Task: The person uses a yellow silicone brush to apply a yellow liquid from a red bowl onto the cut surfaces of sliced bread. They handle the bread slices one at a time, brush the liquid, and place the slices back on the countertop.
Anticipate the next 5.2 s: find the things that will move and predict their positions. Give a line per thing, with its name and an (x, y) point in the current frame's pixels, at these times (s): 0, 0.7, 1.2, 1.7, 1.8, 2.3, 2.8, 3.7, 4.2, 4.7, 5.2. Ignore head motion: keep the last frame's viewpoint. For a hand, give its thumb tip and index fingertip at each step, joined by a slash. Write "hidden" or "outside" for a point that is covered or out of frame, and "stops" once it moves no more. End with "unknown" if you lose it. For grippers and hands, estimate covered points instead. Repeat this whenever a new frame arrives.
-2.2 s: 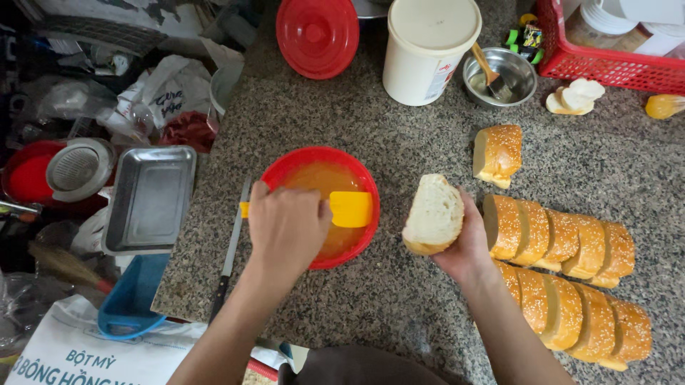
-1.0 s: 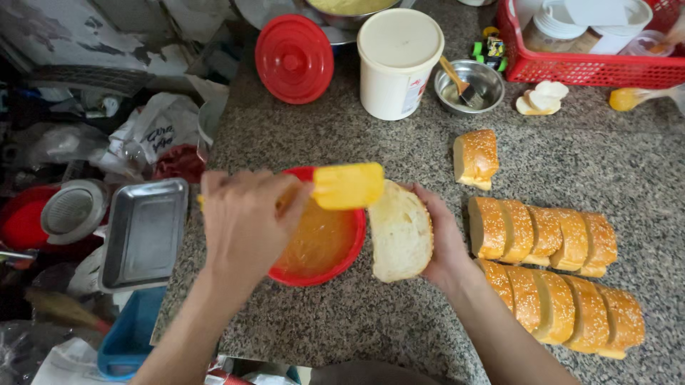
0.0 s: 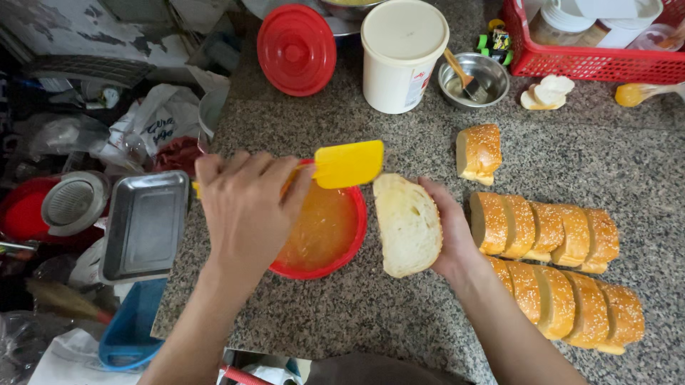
yellow silicone spatula: (319, 168) (327, 214) (334, 215) (310, 212) (310, 209) (345, 225) (364, 182) (363, 216) (331, 216) (339, 198) (314, 198)
sesame bread slice: (408, 225) (423, 209) (424, 210) (420, 211) (416, 209) (411, 198) (392, 233) (395, 242) (420, 204) (426, 209) (411, 189)
left hand: (311, 173)/(296, 175) (302, 211)/(299, 221) (314, 207)/(312, 220) (301, 205)/(293, 211) (299, 207)/(292, 208) (320, 245)/(323, 221) (354, 186)/(337, 175) (348, 214)/(334, 207) (330, 217)/(313, 209) (330, 198)/(311, 193) (307, 197)/(290, 196)
right hand: (426, 181)/(400, 183) (447, 184)/(419, 179) (447, 190)/(414, 190) (445, 188)/(413, 187) (442, 184)/(411, 179) (435, 174)/(405, 170) (395, 189)/(367, 193) (404, 176)/(377, 189) (439, 160)/(404, 167) (437, 161)/(403, 170) (430, 175)/(442, 169)

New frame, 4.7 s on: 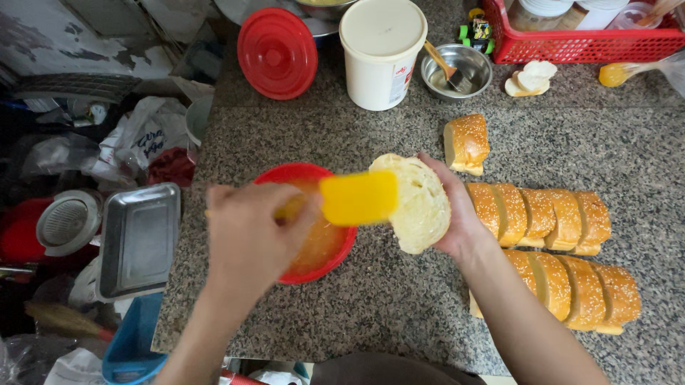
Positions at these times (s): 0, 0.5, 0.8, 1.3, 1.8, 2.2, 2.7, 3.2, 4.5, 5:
yellow silicone spatula: (325, 200) (303, 201) (300, 208) (296, 205) (285, 213) (289, 209) (362, 208) (395, 250) (353, 218) (53, 263)
sesame bread slice: (417, 203) (403, 184) (393, 204) (405, 211) (411, 197) (428, 187) (455, 196) (517, 226) (503, 221) (417, 202)
left hand: (316, 200)/(297, 197) (295, 200)/(278, 201) (292, 209)/(276, 212) (290, 207)/(274, 212) (277, 213)/(266, 212) (281, 211)/(267, 215) (358, 251)/(350, 239) (377, 273)/(373, 266) (359, 246)/(356, 248) (97, 272)/(107, 280)
right hand: (425, 155)/(392, 165) (420, 168)/(433, 162) (388, 210)/(424, 194) (404, 242)/(421, 179) (406, 203)/(435, 159) (447, 176)/(443, 158) (491, 167)/(456, 162) (558, 195)/(510, 188) (535, 192)/(493, 187) (433, 170)/(408, 167)

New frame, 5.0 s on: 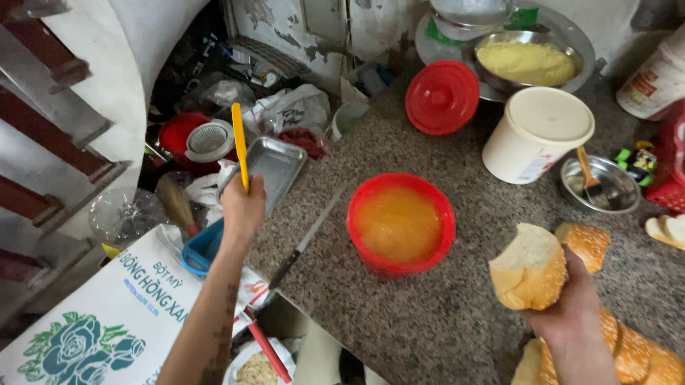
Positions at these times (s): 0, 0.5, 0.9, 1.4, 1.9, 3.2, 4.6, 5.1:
yellow silicone spatula: (241, 153) (266, 113) (389, 164) (438, 234) (428, 223) (469, 203) (467, 186) (433, 227)
sesame bread slice: (529, 268) (519, 250) (516, 255) (510, 278) (513, 275) (499, 271) (512, 274) (528, 277)
left hand: (259, 175)/(257, 185) (267, 131)/(257, 128) (371, 162)/(367, 164) (424, 219)/(418, 226) (419, 216)/(406, 219) (451, 198)/(449, 185) (456, 185)/(444, 180) (410, 219)/(407, 224)
right hand: (563, 248)/(536, 235) (558, 232)/(530, 222) (560, 240)/(525, 227) (549, 261)/(520, 249) (547, 260)/(520, 244) (539, 237)/(504, 228) (551, 243)/(519, 231) (568, 267)/(534, 248)

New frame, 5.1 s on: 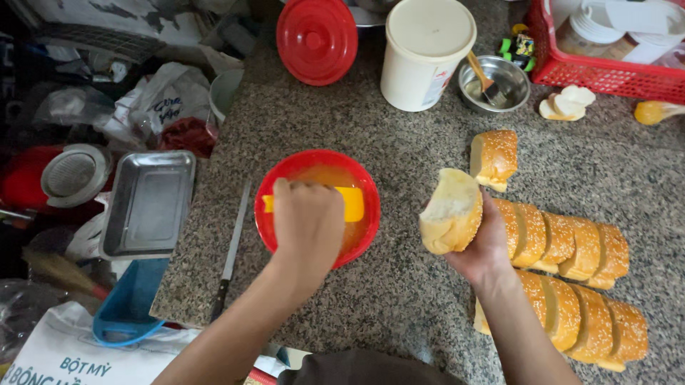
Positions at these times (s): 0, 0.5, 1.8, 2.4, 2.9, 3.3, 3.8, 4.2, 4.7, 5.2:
yellow silicone spatula: (347, 203) (343, 201) (361, 217) (388, 190) (393, 221) (379, 196) (383, 208) (339, 186) (372, 192) (349, 179)
sesame bread slice: (451, 212) (445, 215) (415, 208) (401, 244) (403, 262) (405, 249) (424, 242) (433, 221) (407, 247) (432, 227)
left hand: (320, 205)/(319, 211) (322, 208)/(320, 208) (340, 217)/(332, 201) (383, 205)/(369, 185) (378, 212)/(367, 196) (363, 201)/(353, 190) (350, 218)/(362, 200) (316, 197)/(320, 176) (362, 196)/(349, 183) (332, 184)/(322, 173)
right hand: (481, 189)/(448, 181) (475, 196)/(438, 188) (432, 175)/(399, 183) (405, 193)/(373, 209) (398, 193)/(375, 210) (411, 197)/(381, 208) (425, 181)/(397, 199) (448, 180)/(415, 187) (422, 202)/(392, 207) (452, 183)/(421, 189)

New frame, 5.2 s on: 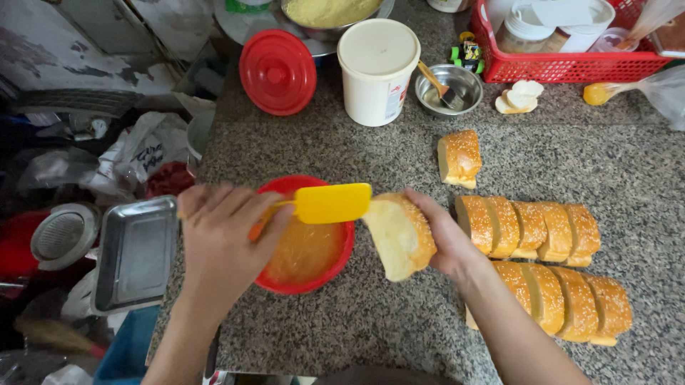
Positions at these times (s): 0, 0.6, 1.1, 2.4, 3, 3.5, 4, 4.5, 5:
yellow silicone spatula: (300, 204) (271, 210) (238, 202) (302, 209) (265, 248) (286, 190) (308, 216) (254, 222) (313, 197)
sesame bread slice: (399, 235) (393, 173) stops
left hand: (284, 212)/(273, 203) (260, 217)/(252, 210) (197, 226)/(202, 206) (275, 214)/(268, 208) (244, 249)/(241, 245) (259, 202)/(255, 198) (278, 215)/(271, 214) (236, 241)/(235, 239) (282, 204)/(276, 198)
right hand: (409, 190)/(384, 201) (394, 144)/(396, 149) (335, 162)/(331, 187) (367, 200)/(349, 225) (351, 245)/(332, 260) (357, 188)/(339, 213) (366, 204)/(346, 221) (368, 220)/(331, 235) (342, 181)/(328, 208)

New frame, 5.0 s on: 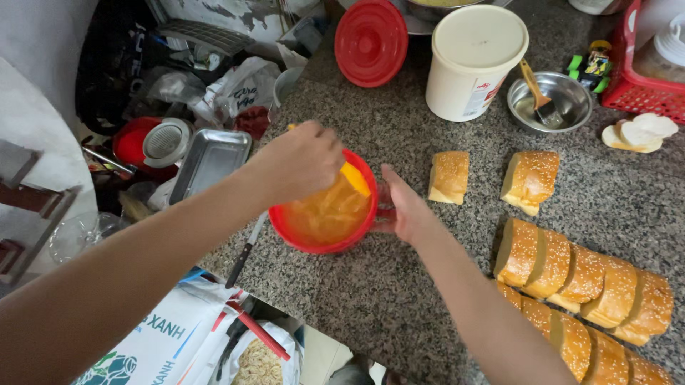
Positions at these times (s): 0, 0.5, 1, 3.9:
yellow silicone spatula: (349, 172) (296, 208) (316, 193) (381, 124)
red plastic bowl: (323, 201) (329, 198) (330, 209) (386, 131)
left hand: (316, 169)/(313, 161) (271, 219)/(271, 218) (290, 213)/(294, 200) unknown
right hand: (389, 166)/(366, 189) (386, 231)/(354, 231) (408, 207)/(383, 219) outside

